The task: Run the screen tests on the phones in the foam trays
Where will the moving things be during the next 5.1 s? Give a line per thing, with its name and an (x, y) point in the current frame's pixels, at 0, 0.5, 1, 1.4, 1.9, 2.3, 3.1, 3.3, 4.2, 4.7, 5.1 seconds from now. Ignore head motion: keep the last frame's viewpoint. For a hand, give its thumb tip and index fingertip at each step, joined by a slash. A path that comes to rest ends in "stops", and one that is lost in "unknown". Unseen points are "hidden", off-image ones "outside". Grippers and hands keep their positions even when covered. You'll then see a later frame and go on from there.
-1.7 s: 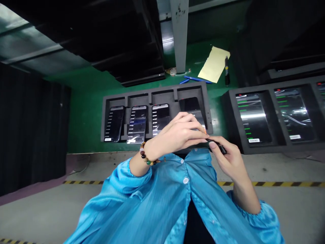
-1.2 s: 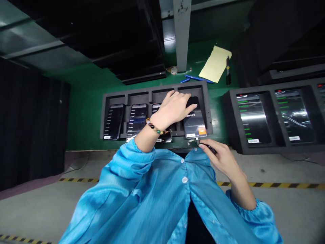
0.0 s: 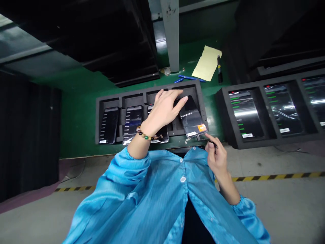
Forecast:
short black adapter cable: hidden (225, 156) (196, 153) (172, 151) (166, 149) stops
short black adapter cable: hidden hidden hidden hidden hidden hidden hidden hidden (167, 150) (140, 155) (136, 154)
left hand: (186, 98)/(185, 92) (206, 175)/(212, 167) (166, 145)/(176, 138) (142, 135)/(151, 131) (147, 113)/(154, 105) (150, 108)/(154, 97) (150, 109)/(154, 97) (150, 108)/(154, 98) (167, 164)/(170, 165) (118, 125)/(124, 117) (115, 135)/(125, 130)
right hand: (209, 143)/(204, 136) (237, 156)/(231, 144) unknown

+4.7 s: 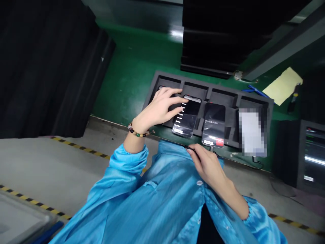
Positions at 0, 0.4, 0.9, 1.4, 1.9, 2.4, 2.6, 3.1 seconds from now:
black smartphone: (187, 117) (187, 117) (187, 117) (187, 116) (205, 115) stops
short black adapter cable: (189, 148) (184, 146) (182, 142) (180, 139) hidden hidden hidden hidden
left hand: (182, 109)/(187, 102) (171, 117)/(182, 117) (188, 103)/(195, 96) (191, 101)/(194, 95) (191, 125)/(204, 121) (205, 144)/(224, 143) (203, 139)/(222, 138) (207, 143)/(225, 143)
right hand: (189, 151)/(187, 150) (184, 149)/(182, 150) (181, 145)/(180, 145) (180, 143)/(179, 142) (271, 168)/(271, 154) (269, 166)/(273, 156) (259, 163)/(265, 156) (267, 154)/(269, 141)

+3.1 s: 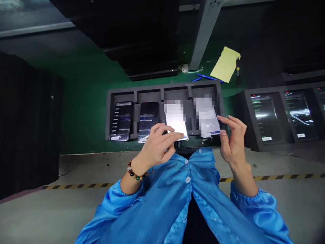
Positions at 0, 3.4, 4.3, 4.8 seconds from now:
black smartphone: (208, 117) (213, 111) stops
black smartphone: (121, 121) (121, 121) (121, 121) (133, 129)
short black adapter cable: hidden (204, 163) (142, 155) (142, 151)
left hand: (169, 143)/(184, 138) (109, 116)/(115, 114) (120, 127)/(119, 111) (118, 110)/(128, 109)
right hand: (223, 133)/(222, 120) (204, 173)/(200, 164) (136, 161)/(142, 160) (136, 157)/(142, 159)

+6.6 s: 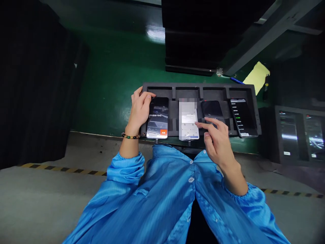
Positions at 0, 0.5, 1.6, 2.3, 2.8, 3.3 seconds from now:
short black adapter cable: hidden hidden (219, 145) (218, 145) (247, 103) (279, 56)
left hand: (148, 94)/(155, 97) (149, 94)/(155, 97) (191, 158)/(195, 150) (194, 141)/(197, 144) (193, 139)/(197, 144) (196, 140)/(197, 147)
right hand: (206, 133)/(196, 126) (227, 128)/(221, 119) (214, 145)/(216, 147) (217, 144)/(218, 152) unknown

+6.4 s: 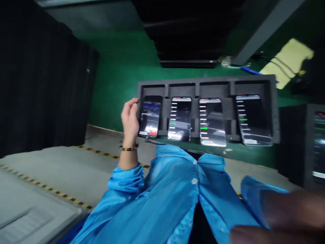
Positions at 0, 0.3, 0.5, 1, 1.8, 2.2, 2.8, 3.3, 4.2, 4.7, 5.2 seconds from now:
grey foam tray: (198, 112) (198, 112) (198, 112) (198, 112) (198, 112) (198, 112) (198, 112) (198, 112) (194, 104) (188, 116) (189, 111)
black smartphone: (253, 120) (253, 120) (253, 120) (253, 120) (253, 120) (253, 120) (253, 120) (253, 120) (247, 117) (256, 112) (239, 110)
black smartphone: (212, 122) (212, 122) (212, 122) (212, 122) (212, 122) (212, 122) (212, 122) (212, 122) (208, 116) (205, 113) (204, 109)
black smartphone: (180, 119) (180, 119) (180, 119) (180, 119) (180, 119) (180, 119) (180, 119) (180, 119) (176, 111) (165, 109) (173, 109)
black smartphone: (150, 117) (150, 117) (150, 117) (150, 117) (150, 117) (150, 117) (150, 117) (150, 117) (145, 105) (131, 105) (143, 108)
short black adapter cable: (154, 142) (154, 142) (154, 142) (154, 142) (152, 132) (156, 134) (203, 137) (299, 40) (276, 61) stops

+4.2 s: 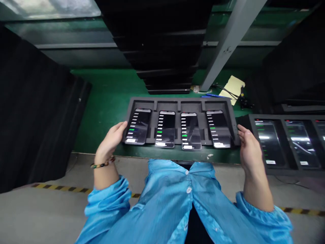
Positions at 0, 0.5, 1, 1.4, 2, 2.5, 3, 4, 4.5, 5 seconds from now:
grey foam tray: (179, 122) (175, 132) (176, 128) stops
black smartphone: (219, 129) (222, 125) (213, 124) stops
black smartphone: (166, 129) (156, 128) (163, 127) stops
black smartphone: (138, 127) (126, 127) (136, 129) stops
left hand: (127, 122)/(127, 126) (104, 129)/(113, 133) (122, 134)/(125, 134) (153, 133)/(153, 123) (159, 135)/(161, 121) (143, 215)/(156, 195) (135, 131)/(137, 129) (123, 134)/(124, 126) (134, 142)/(121, 126) (131, 139)/(127, 129)
right hand: (247, 130)/(236, 126) (244, 127)/(235, 120) (229, 134)/(229, 124) (198, 134)/(194, 122) (191, 128)/(186, 119) (222, 175)/(209, 171) (222, 136)/(216, 128) (201, 149)/(190, 139) (188, 148)/(178, 139) (194, 133)/(187, 124)

